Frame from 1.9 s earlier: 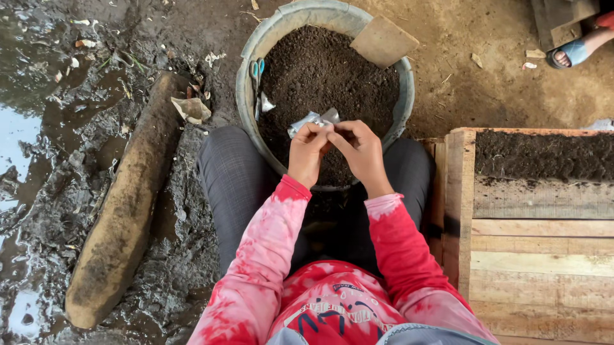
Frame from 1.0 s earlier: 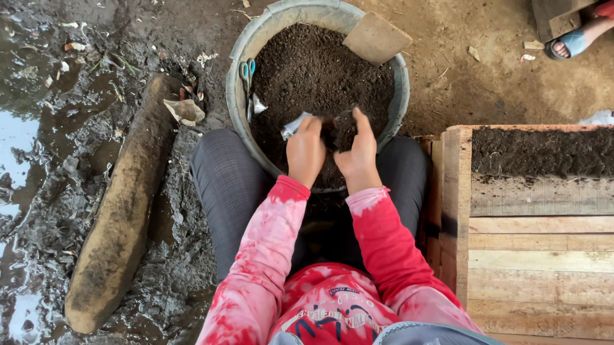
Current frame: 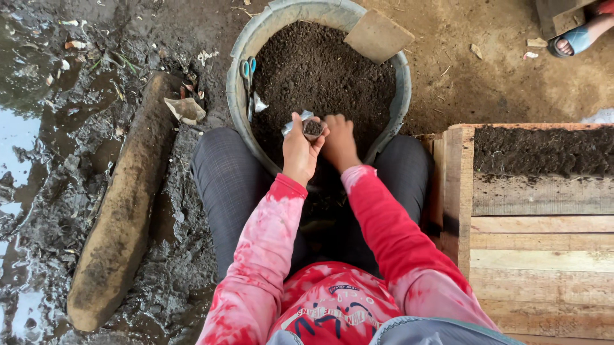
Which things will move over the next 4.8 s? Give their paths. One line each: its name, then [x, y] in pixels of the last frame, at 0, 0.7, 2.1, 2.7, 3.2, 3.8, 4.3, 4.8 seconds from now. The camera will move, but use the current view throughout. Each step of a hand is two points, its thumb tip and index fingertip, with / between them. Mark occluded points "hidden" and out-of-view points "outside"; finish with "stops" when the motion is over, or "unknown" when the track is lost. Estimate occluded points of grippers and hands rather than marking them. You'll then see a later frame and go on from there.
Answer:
small clear plastic seedling bag: [312, 128] [349, 129] hidden hidden hidden hidden hidden hidden
small clear plastic seedling bag: hidden hidden hidden [305, 115] [316, 121] [337, 128] [333, 133] [300, 119]
left hand: [295, 113]/[319, 120] [332, 118]/[346, 123] [373, 109]/[374, 107] [305, 116]/[299, 119] [312, 119]/[301, 111] [330, 143]/[332, 129] [331, 134]/[334, 123] [282, 106]/[298, 112]
right hand: [322, 134]/[322, 128] [349, 142]/[361, 107] [483, 89]/[485, 68] [318, 122]/[322, 118] [323, 123]/[330, 124] [344, 91]/[348, 94] [329, 148]/[328, 122] [310, 147]/[326, 145]

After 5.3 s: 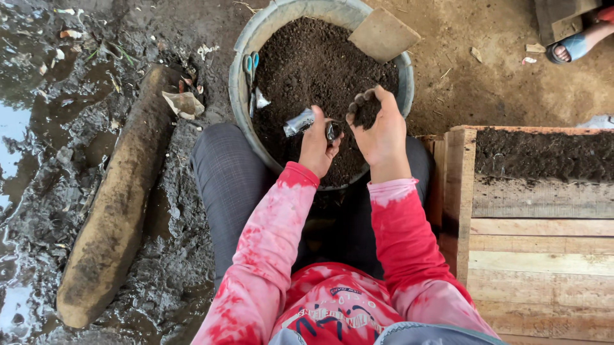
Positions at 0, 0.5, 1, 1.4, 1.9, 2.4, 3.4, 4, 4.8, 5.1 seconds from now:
small clear plastic seedling bag: [332, 130] [337, 133] [420, 118] outside outside hidden hidden hidden hidden hidden
left hand: [315, 103]/[336, 124] [325, 109]/[343, 130] [398, 113]/[391, 104] [506, 204]/[551, 177] [510, 207]/[549, 177] [440, 160]/[444, 124] [488, 189]/[499, 162] stops
right hand: [378, 89]/[369, 94] [362, 97]/[351, 106] [405, 127]/[417, 105] outside outside [478, 198]/[477, 186] [522, 165]/[544, 174] [575, 155]/[587, 178] outside outside

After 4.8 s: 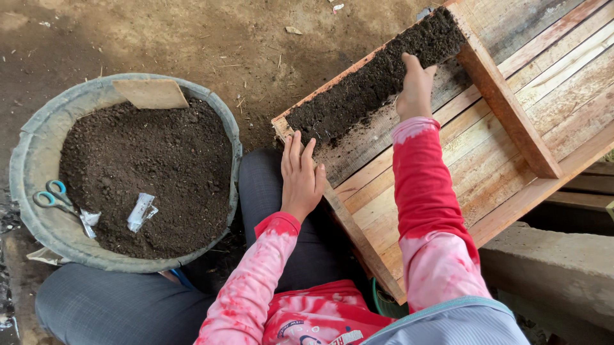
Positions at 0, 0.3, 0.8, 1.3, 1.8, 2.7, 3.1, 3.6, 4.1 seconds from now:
small clear plastic seedling bag: hidden hidden hidden hidden hidden hidden [123, 204] [128, 212] [168, 203]
left hand: [319, 165]/[312, 141] [319, 164]/[313, 140] [319, 164]/[313, 140] [362, 125]/[379, 109] [371, 119]/[385, 106] [128, 210]/[123, 214] [132, 206]/[133, 209] [120, 215]/[122, 214] [168, 211]/[165, 202]
right hand: [400, 56]/[436, 68] [411, 43]/[448, 58] [458, 44]/[451, 45] [466, 44]/[458, 54] [453, 57]/[445, 47] [175, 160]/[191, 150] [132, 211]/[130, 195] [164, 206]/[174, 199] [159, 174]/[155, 174]

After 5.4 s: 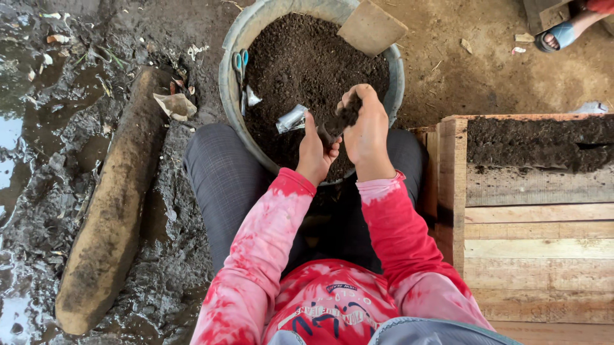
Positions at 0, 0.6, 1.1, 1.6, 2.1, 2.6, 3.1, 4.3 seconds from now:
small clear plastic seedling bag: [327, 135] [440, 113] outside hidden hidden hidden hidden hidden
small clear plastic seedling bag: hidden hidden hidden hidden hidden [308, 107] [315, 112] [293, 111]
left hand: [309, 112]/[336, 130] [388, 119]/[377, 105] [510, 198]/[536, 162] [484, 179]/[504, 151] [294, 109]/[289, 110] [303, 111]/[300, 109] [303, 108]/[306, 105] [274, 98]/[295, 102]
right hand: [362, 87]/[357, 98] [432, 122]/[443, 102] outside outside [314, 112]/[315, 108] [313, 114]/[312, 111] [322, 118]/[319, 123] [319, 125]/[326, 129]

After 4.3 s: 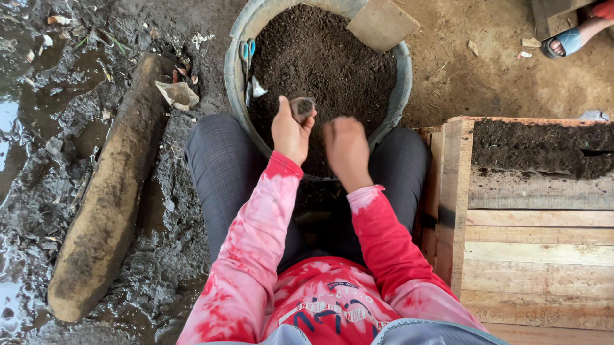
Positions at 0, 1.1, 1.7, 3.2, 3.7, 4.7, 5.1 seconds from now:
small clear plastic seedling bag: [302, 109] [342, 111] outside hidden hidden hidden hidden
left hand: [283, 95]/[304, 101] [334, 100]/[342, 100] [521, 196]/[558, 177] [504, 194]/[542, 167] [511, 189]/[549, 166] [539, 181]/[567, 174] [538, 175]/[575, 170]
right hand: [328, 125]/[334, 130] [334, 120]/[339, 100] outside outside outside outside outside

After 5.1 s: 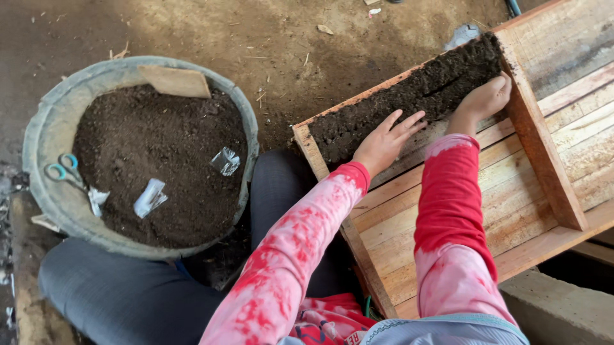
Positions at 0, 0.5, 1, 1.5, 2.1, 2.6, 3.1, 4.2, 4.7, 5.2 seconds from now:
small clear plastic seedling bag: [225, 162] [225, 162] [214, 172] [200, 184] [197, 156] [178, 178] [140, 202] [188, 195] [119, 195] [168, 195]
left hand: [400, 141]/[425, 124] [245, 192]/[253, 179] [142, 193]/[131, 182] [166, 192]/[172, 190] [144, 194]/[139, 186] [161, 190]/[164, 189] [113, 212]/[99, 211] [162, 206]/[162, 195] [74, 201]/[102, 201] [122, 190]/[160, 198]
right hand: [502, 80]/[503, 68] [472, 47]/[472, 47] [194, 180]/[200, 174] [180, 178]/[189, 158] [179, 167]/[187, 165] [169, 188]/[174, 180] [164, 172]/[164, 159] [166, 217]/[163, 198] [156, 249]/[152, 231] [181, 163]/[180, 166]

